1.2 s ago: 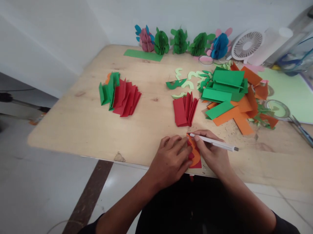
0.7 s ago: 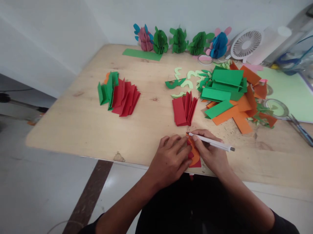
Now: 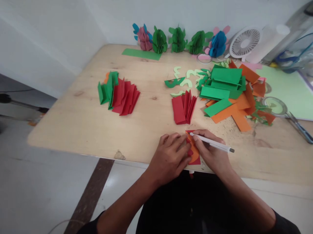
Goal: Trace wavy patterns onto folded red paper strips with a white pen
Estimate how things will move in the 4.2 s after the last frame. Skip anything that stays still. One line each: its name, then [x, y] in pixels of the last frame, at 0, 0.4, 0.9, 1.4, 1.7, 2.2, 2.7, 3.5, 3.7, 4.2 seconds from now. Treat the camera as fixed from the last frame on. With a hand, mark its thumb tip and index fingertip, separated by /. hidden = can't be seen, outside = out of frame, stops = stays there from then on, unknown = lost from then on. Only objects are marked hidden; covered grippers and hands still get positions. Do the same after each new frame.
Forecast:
white pen: [211, 142] [216, 149] [220, 156] [220, 157] [220, 159] [221, 161] [221, 162] [223, 155] [224, 157] [227, 166]
right hand: [195, 137]/[192, 136] [199, 142]/[196, 140] [202, 147]/[199, 145] [203, 148]/[199, 147] [204, 149]/[200, 148] [204, 150]/[200, 149] [205, 151]/[200, 151] [203, 149]/[201, 150] [204, 151]/[202, 151] [207, 156]/[205, 155]

